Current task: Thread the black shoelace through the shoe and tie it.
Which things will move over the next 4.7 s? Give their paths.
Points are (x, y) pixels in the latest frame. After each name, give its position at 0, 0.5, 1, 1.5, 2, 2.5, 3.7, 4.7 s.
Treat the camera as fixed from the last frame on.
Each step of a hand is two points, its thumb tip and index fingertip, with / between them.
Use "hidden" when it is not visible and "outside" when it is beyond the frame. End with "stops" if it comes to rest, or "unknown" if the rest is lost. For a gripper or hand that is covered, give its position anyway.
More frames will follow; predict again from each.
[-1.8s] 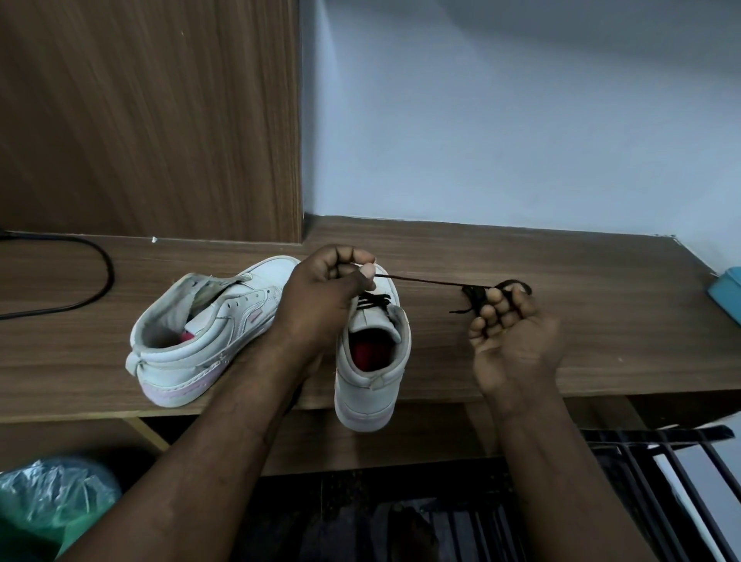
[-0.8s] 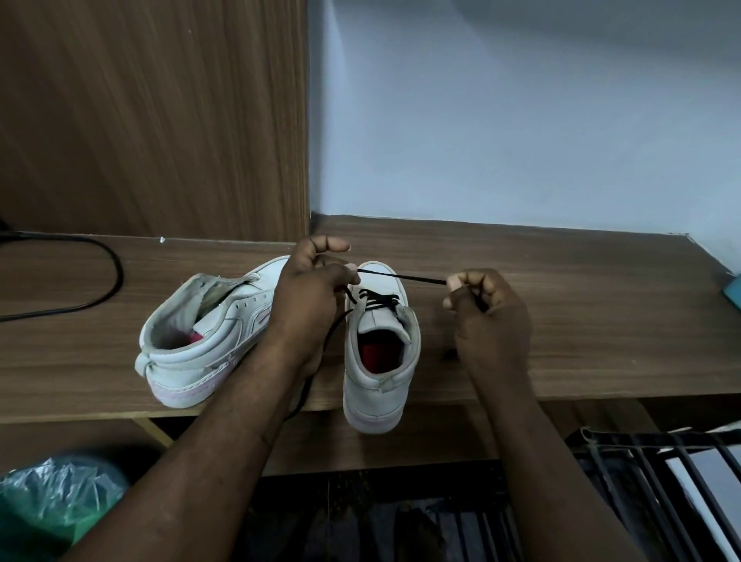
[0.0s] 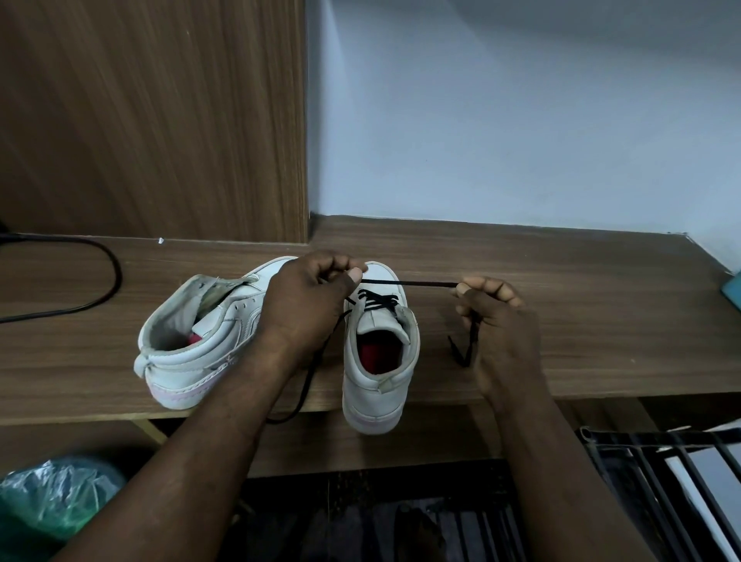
black shoelace: (391, 284) (390, 282) (393, 294) (408, 289) (383, 281) (383, 294) (398, 302) (397, 301)
left hand: (355, 267)/(362, 268) (343, 268)/(336, 288) (325, 283)/(327, 288) (403, 287)/(416, 278) (346, 272)/(347, 285) (366, 268)/(372, 258) (390, 292)/(389, 299) (392, 299)/(394, 314)
right hand: (456, 288)/(465, 279) (470, 291)/(470, 280) (478, 290)/(478, 281) (414, 290)/(423, 279) (428, 291)/(434, 282) (405, 294)/(412, 289) (426, 312)/(420, 325) (422, 308)/(409, 312)

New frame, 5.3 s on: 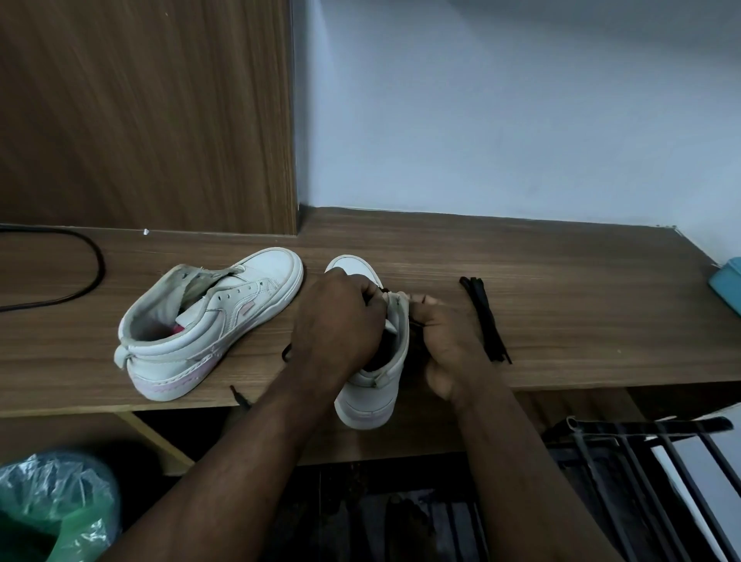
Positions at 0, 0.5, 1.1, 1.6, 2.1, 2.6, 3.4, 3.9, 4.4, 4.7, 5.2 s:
black shoelace: (384, 292) (384, 295) (378, 298) (367, 293) stops
white sneaker with black lacing: (377, 349) (373, 344) (369, 347) (369, 345) (369, 345) (369, 345) (367, 344) stops
left hand: (377, 287)/(380, 302) (375, 283)/(366, 310) (374, 277)/(360, 299) (376, 251)/(363, 279) (364, 239)/(354, 265) (369, 255)/(360, 276) (350, 288)/(333, 311) (328, 311)/(319, 323) (339, 289)/(332, 315) (344, 297)/(332, 315) (328, 291)/(314, 307)
right hand: (394, 300)/(382, 305) (432, 295)/(426, 307) (415, 320)/(425, 337) (400, 309)/(404, 329) (394, 299)/(390, 309) (399, 298)/(399, 305) (390, 295)/(388, 307) (409, 298)/(405, 317) (392, 289)/(389, 306) (396, 294)/(398, 319) (413, 299)/(410, 310)

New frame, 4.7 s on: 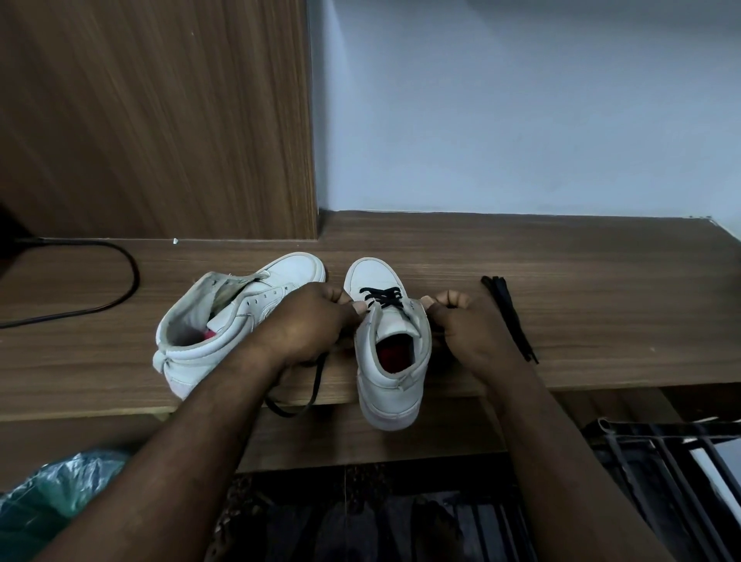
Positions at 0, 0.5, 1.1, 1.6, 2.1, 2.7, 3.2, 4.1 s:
left hand: (367, 300)/(356, 317) (351, 294)/(337, 310) (400, 293)/(379, 279) (382, 323)/(389, 278) (367, 294)/(354, 310) (354, 294)/(344, 309) (354, 292)/(345, 310) (373, 296)/(360, 317)
right hand: (418, 296)/(421, 320) (435, 300)/(432, 311) (395, 310)/(400, 290) (408, 307)/(403, 291) (416, 297)/(411, 292) (420, 298)/(412, 282) (416, 297)/(409, 286) (436, 315)/(427, 325)

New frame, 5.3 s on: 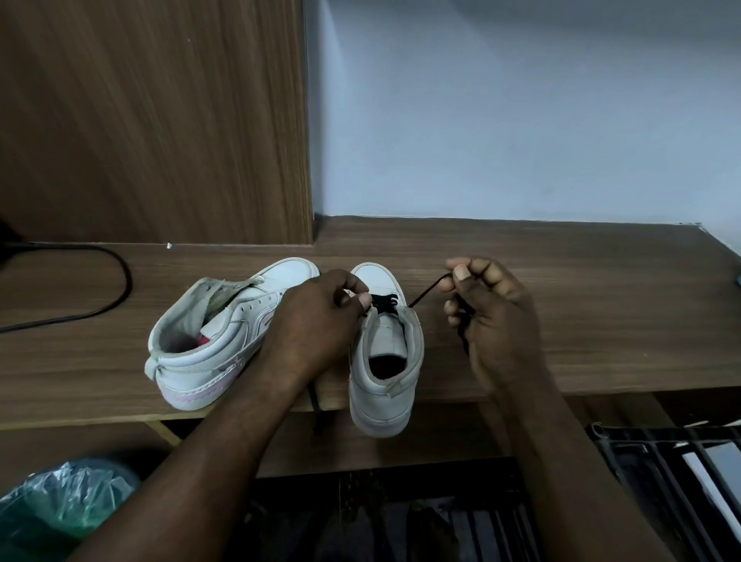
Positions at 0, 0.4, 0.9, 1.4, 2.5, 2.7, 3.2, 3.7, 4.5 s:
black shoelace: (411, 304) (415, 290) (402, 283) (416, 273) (417, 323) (412, 324) (377, 300) (379, 303) (366, 302)
left hand: (367, 294)/(367, 297) (414, 265)/(428, 258) (359, 285)/(361, 299) (396, 272)/(407, 277) (380, 300)/(361, 310) (384, 304)/(366, 312) (379, 307)/(362, 312) (364, 303)/(344, 324) (343, 309)/(340, 322)
right hand: (453, 270)/(447, 265) (449, 264)/(447, 253) (474, 257)/(469, 247) (451, 268)/(451, 260) (551, 254)/(552, 245) (478, 261)/(472, 256) (397, 320)/(394, 322) (438, 287)/(436, 290) (374, 310)/(367, 308)

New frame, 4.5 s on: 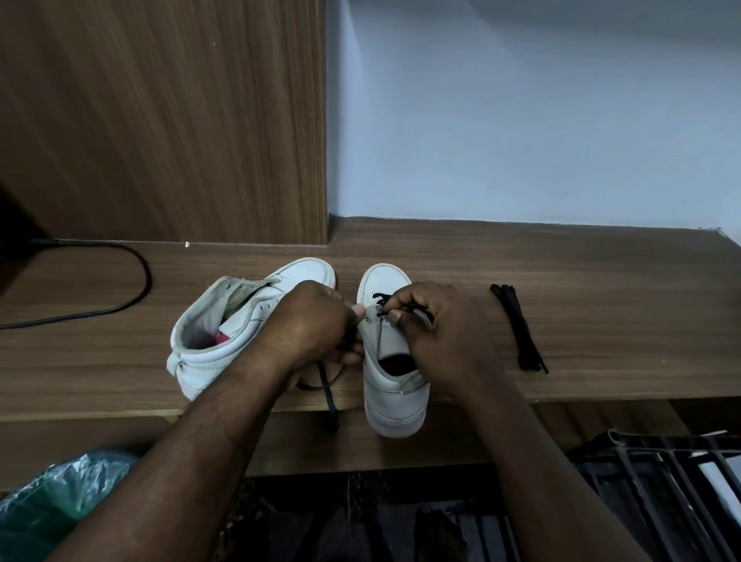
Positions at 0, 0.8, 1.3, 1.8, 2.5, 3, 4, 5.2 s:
left hand: (361, 309)/(358, 323) (380, 304)/(365, 322) (370, 306)/(367, 321) (374, 313)/(377, 317) (369, 297)/(369, 305) (351, 339)/(342, 351) (347, 344)/(337, 354) (350, 349)/(355, 356)
right hand: (392, 311)/(386, 309) (387, 321)/(390, 305) (390, 316)/(398, 306) (384, 318)/(393, 305) (408, 293)/(404, 290) (419, 281)/(418, 286) (441, 270)/(434, 268) (407, 312)/(407, 307)

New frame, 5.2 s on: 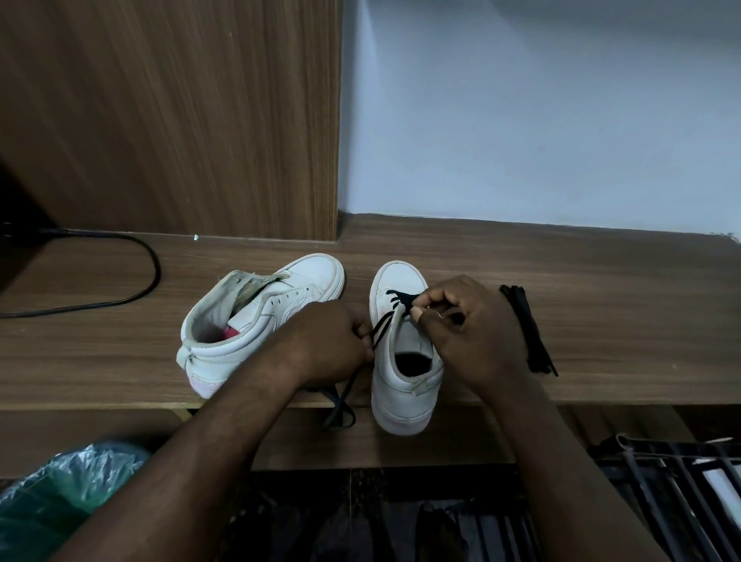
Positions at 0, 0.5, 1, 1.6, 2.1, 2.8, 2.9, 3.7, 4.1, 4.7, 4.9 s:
black shoelace: (402, 301) (407, 303) (400, 296) (422, 295) (436, 295) (435, 296) (436, 296) (448, 283) (423, 272) (413, 301) (414, 301)
left hand: (360, 347)/(365, 353) (366, 328)/(375, 324) (389, 276)/(390, 272) (392, 285)/(392, 282) (409, 286)/(413, 302) (413, 286)/(415, 303) (414, 287)/(415, 306) (440, 278)/(432, 295) (375, 251)/(382, 262) (408, 274)/(404, 279) (412, 280)/(407, 286)
right hand: (419, 311)/(419, 306) (429, 321)/(417, 300) (399, 301)/(394, 286) (488, 259)/(489, 263) (547, 267)/(546, 266) (551, 268)/(552, 266) (551, 267)/(556, 266) (480, 288)/(470, 283) (484, 289)/(478, 287) (479, 272)/(490, 314) (429, 276)/(416, 277)

